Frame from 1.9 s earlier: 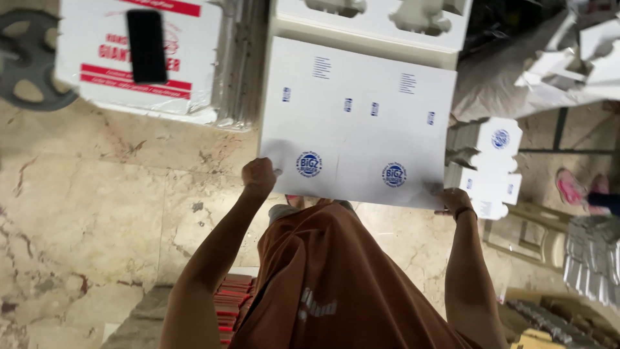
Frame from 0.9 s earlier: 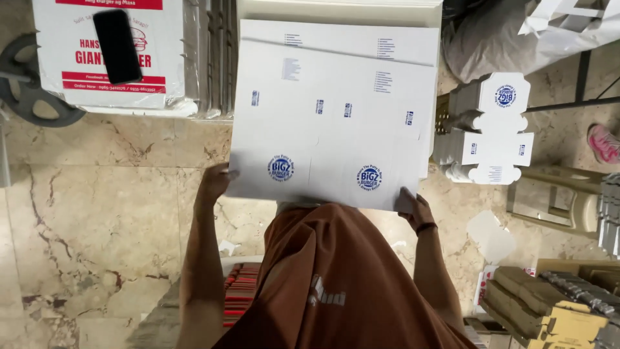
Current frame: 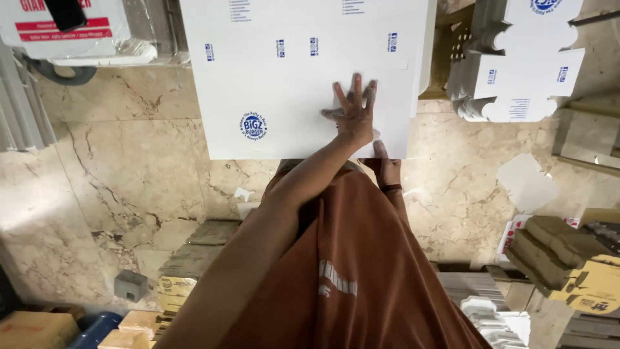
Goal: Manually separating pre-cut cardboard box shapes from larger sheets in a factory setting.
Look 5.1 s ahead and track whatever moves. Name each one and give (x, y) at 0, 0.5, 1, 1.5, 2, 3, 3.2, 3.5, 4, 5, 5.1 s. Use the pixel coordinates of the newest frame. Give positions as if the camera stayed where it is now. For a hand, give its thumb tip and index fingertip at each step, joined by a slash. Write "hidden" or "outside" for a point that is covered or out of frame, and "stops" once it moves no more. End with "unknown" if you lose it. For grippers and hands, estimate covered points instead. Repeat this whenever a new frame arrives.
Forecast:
white pre-cut cardboard sheets with blue BiGZ Burger logos: (301, 64) (301, 68) (298, 63) (297, 63) (302, 64) (298, 66) (297, 64) (298, 60) (301, 54) (288, 66) (288, 62)
left hand: (366, 131)/(373, 86) (377, 102)/(371, 60) (377, 76)/(366, 28) (379, 78)/(371, 28) (384, 67)/(407, 41) (303, 121)/(325, 89) (327, 122)/(343, 76) (345, 119)/(367, 59) (343, 117)/(365, 58) (69, 28)/outside (64, 29)/outside
right hand: (380, 144)/(374, 146) (413, 126)/(398, 134) (387, 104)/(407, 120) (394, 103)/(393, 121) (401, 56)/(408, 69) (351, 166)/(349, 161) (315, 137)/(314, 132) (314, 125)/(319, 116) (314, 134)/(313, 126) (302, 133)/(304, 137) (302, 133)/(305, 137)

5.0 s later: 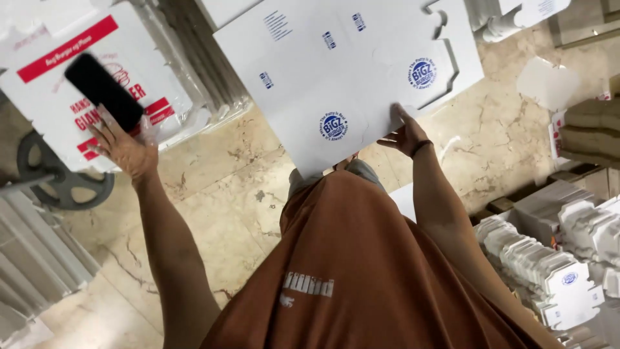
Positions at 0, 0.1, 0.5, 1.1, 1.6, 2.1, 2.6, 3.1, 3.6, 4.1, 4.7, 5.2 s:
white pre-cut cardboard sheets with blue BiGZ Burger logos: (351, 52) (348, 49) (357, 46) (373, 49) (375, 47) (368, 42) (372, 51) (359, 45) (366, 37) (361, 37) (358, 40) (357, 42)
left hand: (147, 115)/(99, 107) (148, 115)/(101, 106) (346, 125)/(328, 87) (351, 124)/(341, 80) (354, 124)/(339, 78) (344, 123)/(341, 77) (311, 124)/(327, 79) (324, 123)/(316, 81) (167, 98)/(124, 103) (145, 116)/(110, 122) (301, 136)/(315, 137) (322, 134)/(333, 131)
right hand: (396, 103)/(387, 113) (394, 104)/(386, 112) (370, 122)/(363, 122) (363, 138)/(362, 152) (367, 128)/(365, 143) (366, 138)/(359, 145) (330, 154)/(325, 146) (323, 167)/(317, 168) (354, 135)/(337, 143) (358, 130)/(347, 134) (323, 132)/(335, 133) (317, 129)/(332, 128)

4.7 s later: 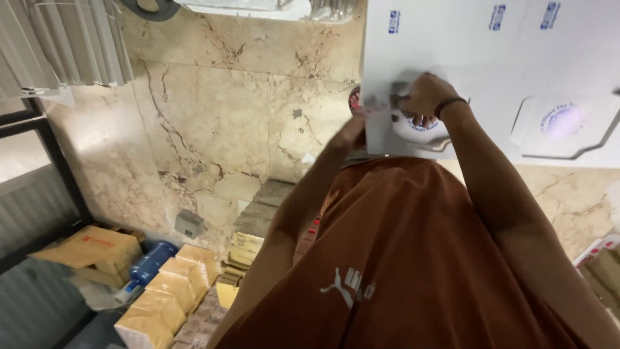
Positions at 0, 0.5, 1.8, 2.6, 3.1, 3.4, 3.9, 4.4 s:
left hand: (375, 99)/(387, 109) (394, 109)/(406, 114) (388, 113)/(397, 109) (403, 92)/(406, 98) (391, 90)/(395, 93) (384, 101)/(386, 99) (420, 112)/(424, 103) (371, 94)/(406, 79)
right hand: (398, 111)/(408, 120) (396, 106)/(410, 114) (387, 71)/(418, 85) (386, 75)/(411, 89) (391, 72)/(417, 85) (378, 75)/(413, 86) (408, 55)/(414, 66) (393, 26)/(414, 39)

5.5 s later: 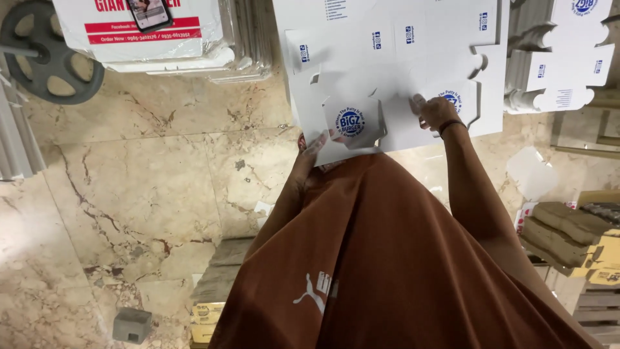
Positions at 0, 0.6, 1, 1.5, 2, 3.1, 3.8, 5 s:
white pre-cut cardboard sheets with blue BiGZ Burger logos: (395, 56) (400, 54) (403, 50) (406, 45) (409, 45) (411, 47) (403, 53) (403, 51)
left hand: (332, 132)/(336, 127) (333, 98)/(313, 76) (385, 76)/(351, 37) (370, 81)/(351, 35) (375, 80)/(356, 42) (427, 82)/(412, 103) (434, 86)/(416, 90) (430, 90)/(406, 102)
right hand: (417, 105)/(419, 118) (402, 97)/(416, 111) (406, 97)/(411, 107) (415, 85)/(417, 104) (429, 85)/(443, 107) (441, 85)/(445, 100) (428, 67)/(440, 77) (430, 71)/(429, 73)

